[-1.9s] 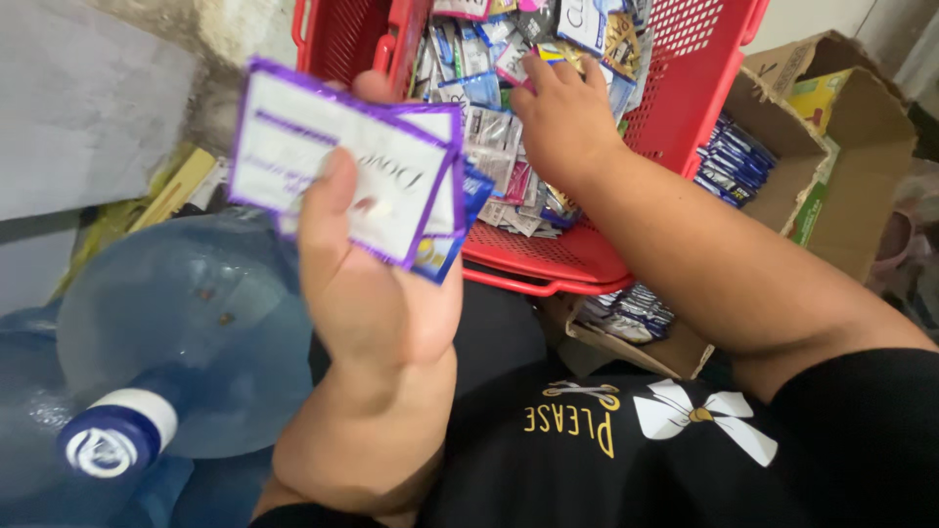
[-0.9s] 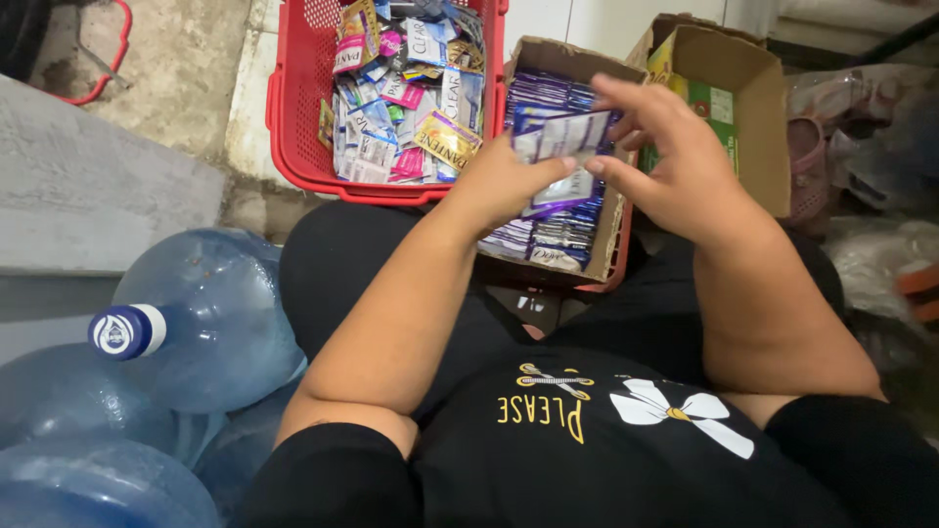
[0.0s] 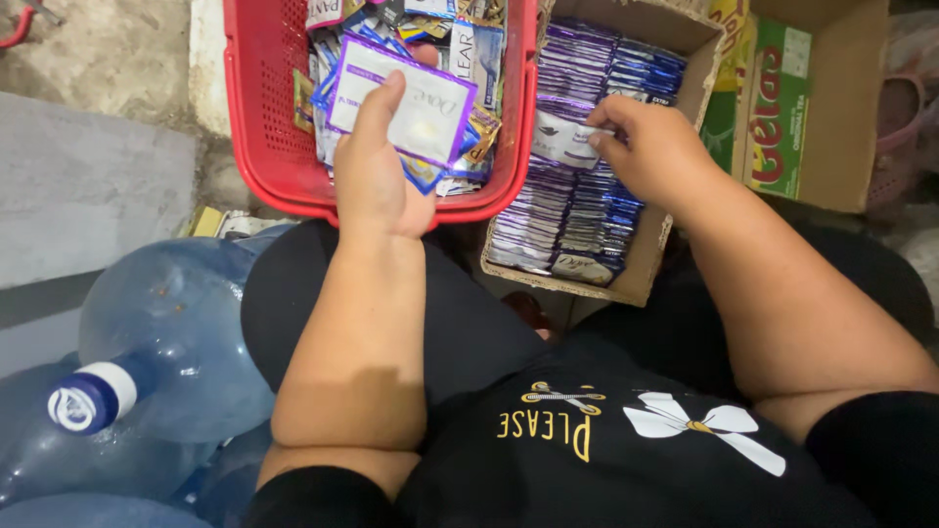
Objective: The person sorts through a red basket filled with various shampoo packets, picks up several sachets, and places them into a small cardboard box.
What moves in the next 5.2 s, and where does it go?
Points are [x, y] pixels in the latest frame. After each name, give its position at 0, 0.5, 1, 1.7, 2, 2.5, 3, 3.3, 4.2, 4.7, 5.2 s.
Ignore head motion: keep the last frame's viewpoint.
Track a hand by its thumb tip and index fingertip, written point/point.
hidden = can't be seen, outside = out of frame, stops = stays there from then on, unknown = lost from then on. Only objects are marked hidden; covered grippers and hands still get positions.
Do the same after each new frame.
stack of Dove sachets: [403, 110] [429, 122] [438, 121] [430, 104] [433, 104] [481, 107] [501, 123] [502, 117] [484, 103] stops
purple and white Dove sachet: [401, 103] [430, 114] [439, 115] [431, 98] [433, 98] [489, 104] [580, 90] [569, 117] [560, 141] [550, 149] [542, 150]
left hand: [391, 81]/[407, 50] [422, 94]/[443, 67] [431, 93]/[453, 66] [421, 76]/[435, 41] [424, 75]/[440, 40] [490, 95]/[504, 71] [544, 135]/[545, 110] [538, 141]/[529, 115] [523, 110]/[527, 90] stops
right hand: [593, 142]/[595, 124] [587, 140]/[587, 124] [576, 158]/[571, 143] [536, 245]/[535, 231] [524, 253]/[526, 243] [555, 194]/[554, 185] [609, 103]/[620, 79] [583, 141]/[606, 50] [583, 136]/[580, 124] [571, 149]/[575, 136] [552, 160]/[552, 151]

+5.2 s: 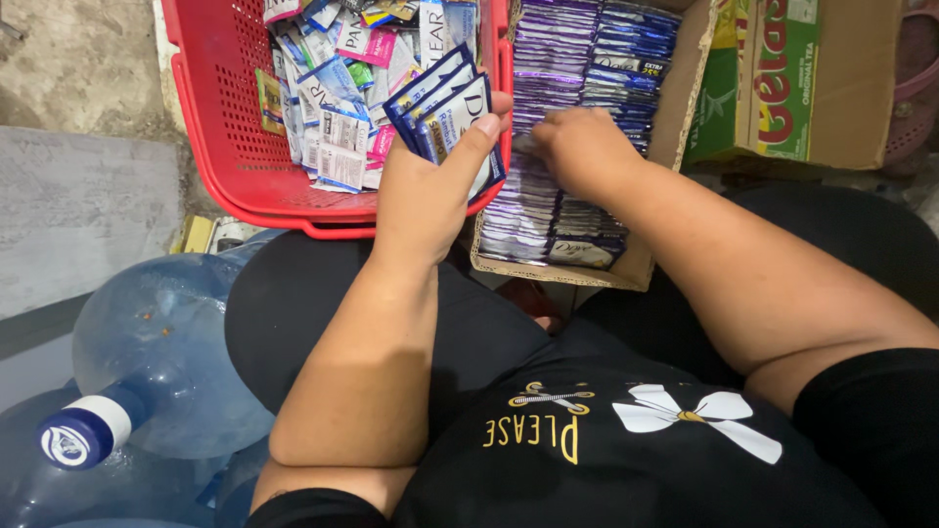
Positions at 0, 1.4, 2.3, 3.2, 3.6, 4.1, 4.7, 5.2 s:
stack of Dove sachets: [446, 114] [452, 121] [479, 119] [461, 122] [522, 119] [545, 142] [442, 109] [482, 115]
blue and white Dove sachet: [461, 132] [465, 137] [576, 131] hidden hidden hidden hidden hidden
blue and white Dove sachet: hidden hidden hidden [464, 125] [525, 119] [577, 155] [582, 212] hidden
left hand: [489, 123]/[493, 95] [484, 122]/[500, 104] [511, 107]/[517, 90] [474, 106]/[489, 86] [530, 102]/[546, 81] [584, 142]/[584, 112] [441, 89]/[471, 80] [462, 92]/[501, 73]
right hand: [540, 155]/[539, 144] [515, 146]/[511, 132] [605, 129]/[615, 116] [558, 224]/[547, 213] [583, 204]/[588, 178] [632, 166]/[634, 123] [608, 208]/[604, 195] [569, 243]/[567, 224]

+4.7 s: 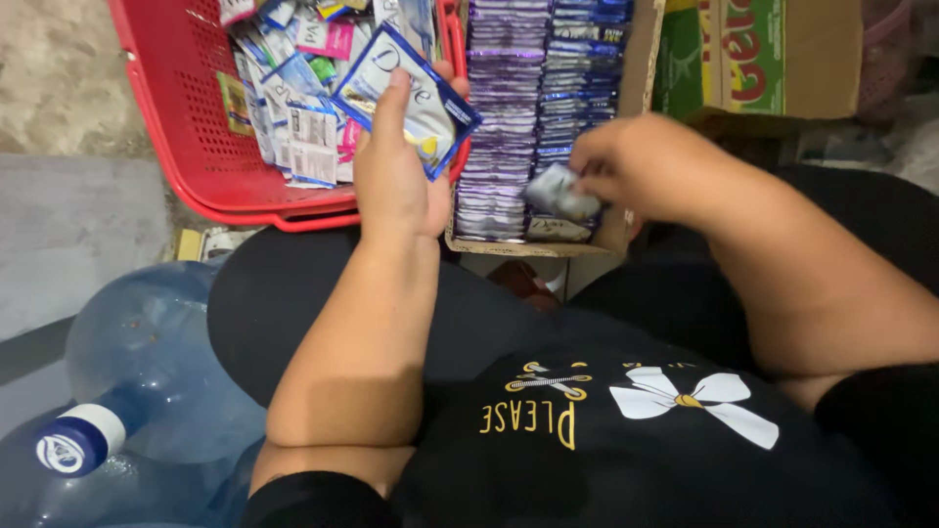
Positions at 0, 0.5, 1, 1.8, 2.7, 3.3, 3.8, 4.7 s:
stack of Dove sachets: [406, 100] [447, 102] [536, 140] hidden hidden hidden hidden hidden
cardboard box with rows of sachets: [546, 106] [546, 106] [546, 106] [546, 106] [546, 106] [546, 106] [546, 106] [562, 62]
Teh Gelas cardboard box: [760, 56] [760, 56] [760, 56] [760, 56] outside outside [286, 22] outside
left hand: [403, 78]/[434, 68] [423, 80]/[463, 57] [512, 115]/[517, 90] [448, 85]/[460, 59] [544, 135]/[540, 98] [536, 141]/[493, 71] [453, 186]/[412, 145] [468, 162]/[456, 152]
right hand: [588, 188]/[584, 175] [556, 227]/[553, 208] [570, 134]/[569, 120] [556, 231]/[557, 219] [675, 106]/[701, 64] [690, 125]/[702, 80] [532, 232]/[462, 209] [574, 226]/[562, 119]

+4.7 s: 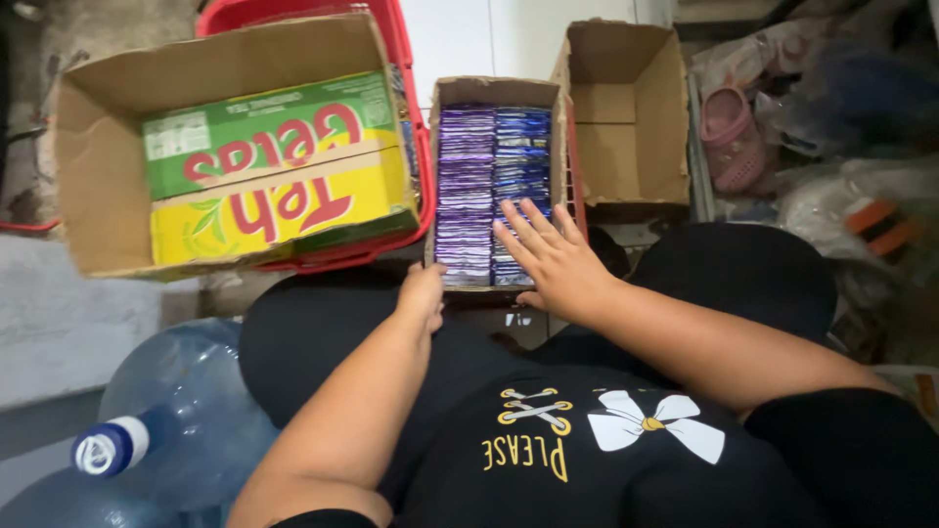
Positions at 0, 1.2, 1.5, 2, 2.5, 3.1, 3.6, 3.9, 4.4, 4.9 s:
cardboard box with rows of sachets: [497, 188] [654, 130] [661, 122] [670, 111] [675, 94] [669, 110] stops
Teh Gelas cardboard box: [242, 154] [242, 154] [242, 154] [242, 154] [242, 154] [242, 154] [217, 159] [257, 95] [503, 174] [494, 206]
left hand: [449, 266]/[442, 261] [569, 184]/[572, 143] [581, 165]/[575, 124] [620, 160]/[603, 121] [536, 201]/[511, 172] [285, 246]/[306, 248] [268, 259]/[262, 235] [265, 246]/[228, 212] [413, 239]/[387, 189] [479, 291]/[490, 258]
right hand: [524, 302]/[498, 222] [630, 234]/[615, 212] [636, 221]/[616, 195] [628, 206]/[630, 187] [596, 199]/[607, 144] [450, 242]/[430, 176] [436, 263]/[399, 216] [444, 256]/[407, 211] [537, 322]/[511, 284] [526, 316]/[526, 313]

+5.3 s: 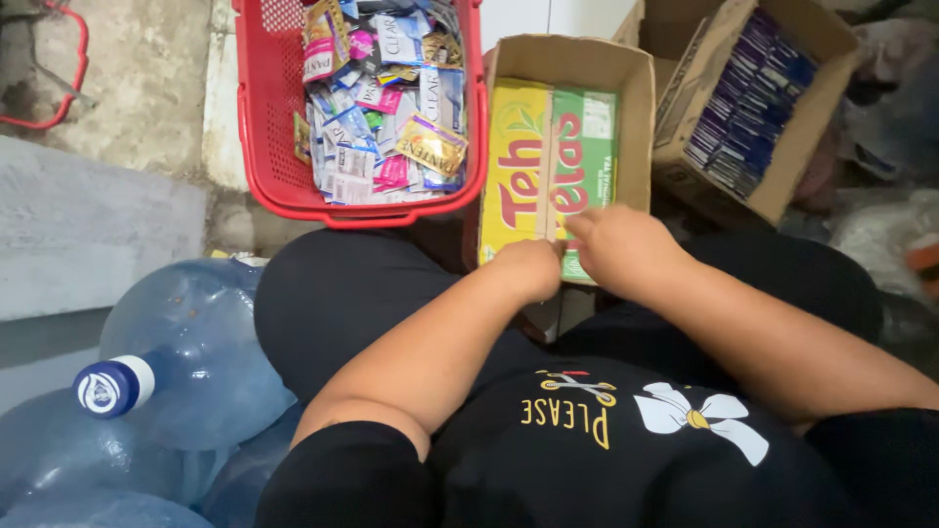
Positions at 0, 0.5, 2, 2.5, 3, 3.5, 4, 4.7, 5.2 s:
Teh Gelas cardboard box: [565, 158] [578, 153] [596, 161] stops
gold Pantene sachet: [430, 147] [430, 147] [387, 81] [216, 140] [249, 147] [242, 150] [249, 149] [342, 130] [459, 141]
bunch of assorted sachets: hidden hidden hidden hidden hidden hidden [399, 124] [596, 169] [565, 227]
left hand: [547, 274]/[551, 258] [576, 271]/[586, 253] [371, 111]/[380, 67] [143, 135]/[147, 89] [184, 138]/[193, 100] [183, 145]/[190, 104] [199, 144]/[203, 108] [305, 109]/[319, 71] [449, 116]/[463, 85]
right hand: [575, 257]/[562, 230] [478, 233]/[461, 216] [458, 112]/[448, 97] [433, 180]/[383, 114] [435, 156]/[397, 110] [410, 189]/[380, 162] [425, 153]/[397, 123] [621, 194]/[607, 158] [615, 276]/[564, 241]

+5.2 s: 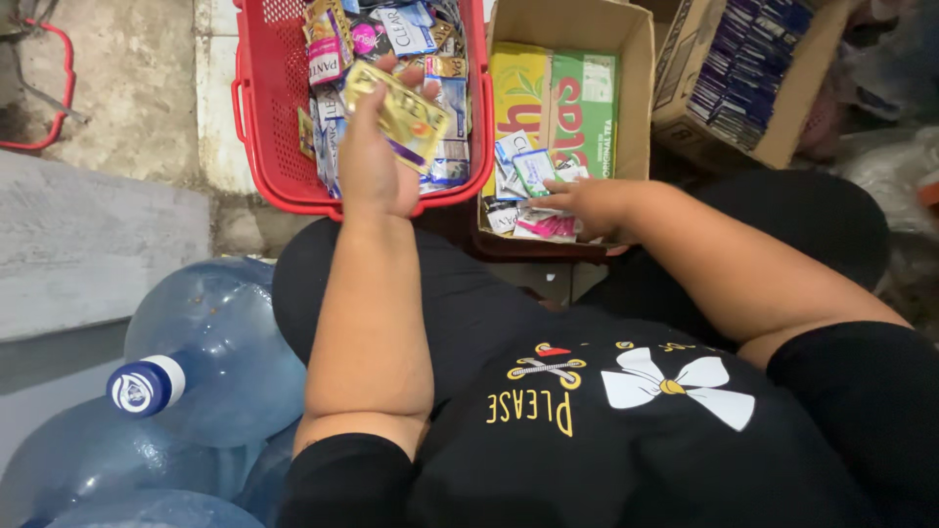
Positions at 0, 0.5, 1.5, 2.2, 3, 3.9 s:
gold Pantene sachet: [396, 113] [514, 121] [449, 100] [444, 110] [534, 160] [537, 172]
green and white shampoo sachet: [534, 172] [527, 172] [513, 172] [515, 192] hidden hidden
blue and white Clear sachet: hidden hidden hidden [516, 135] [555, 79] [520, 121]
blue and white Clear sachet: [512, 151] [512, 151] [512, 151] [512, 151] [512, 151] [493, 162]
left hand: [380, 88]/[391, 55] [492, 104]/[511, 77] [419, 88]/[437, 69] [412, 94]/[431, 76] [521, 147]/[539, 136] [524, 130]/[543, 117]
right hand: [588, 233]/[534, 204] [577, 173]/[561, 133] [522, 156]/[512, 152] [542, 137]/[528, 127] [582, 82]/[582, 74] [521, 141]/[519, 141]

